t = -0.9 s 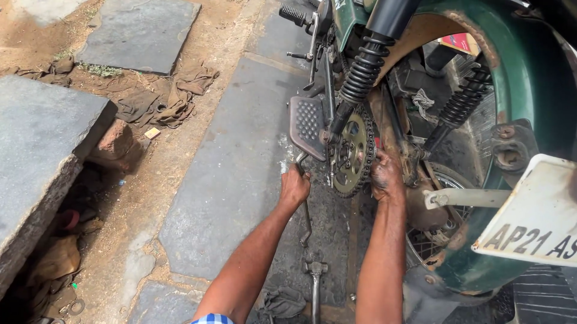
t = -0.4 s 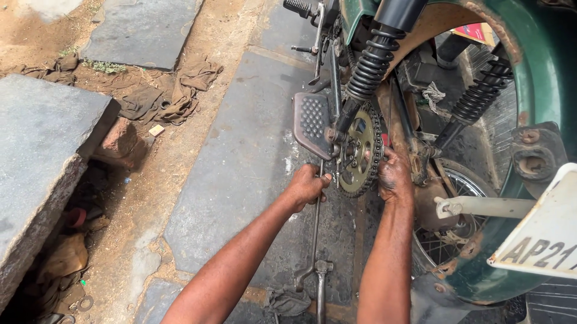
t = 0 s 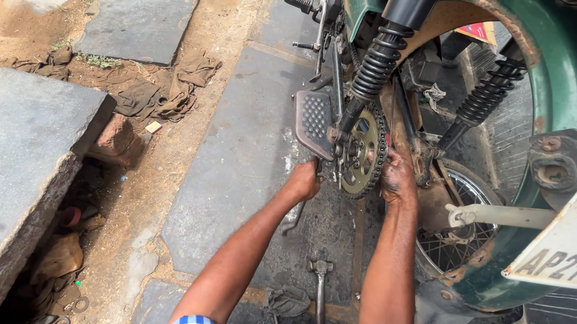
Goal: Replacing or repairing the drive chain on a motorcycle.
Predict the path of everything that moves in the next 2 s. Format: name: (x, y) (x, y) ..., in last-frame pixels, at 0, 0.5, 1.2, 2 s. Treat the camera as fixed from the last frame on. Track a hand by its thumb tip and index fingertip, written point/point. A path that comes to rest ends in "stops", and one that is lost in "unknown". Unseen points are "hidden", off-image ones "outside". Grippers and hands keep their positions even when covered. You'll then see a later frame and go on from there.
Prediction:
long metal offset ring spanner: (300, 203) (304, 210) (310, 221) (299, 204)
left hand: (320, 179)/(316, 169) (313, 171)/(309, 161) (328, 179)/(323, 179) (320, 174)/(313, 168)

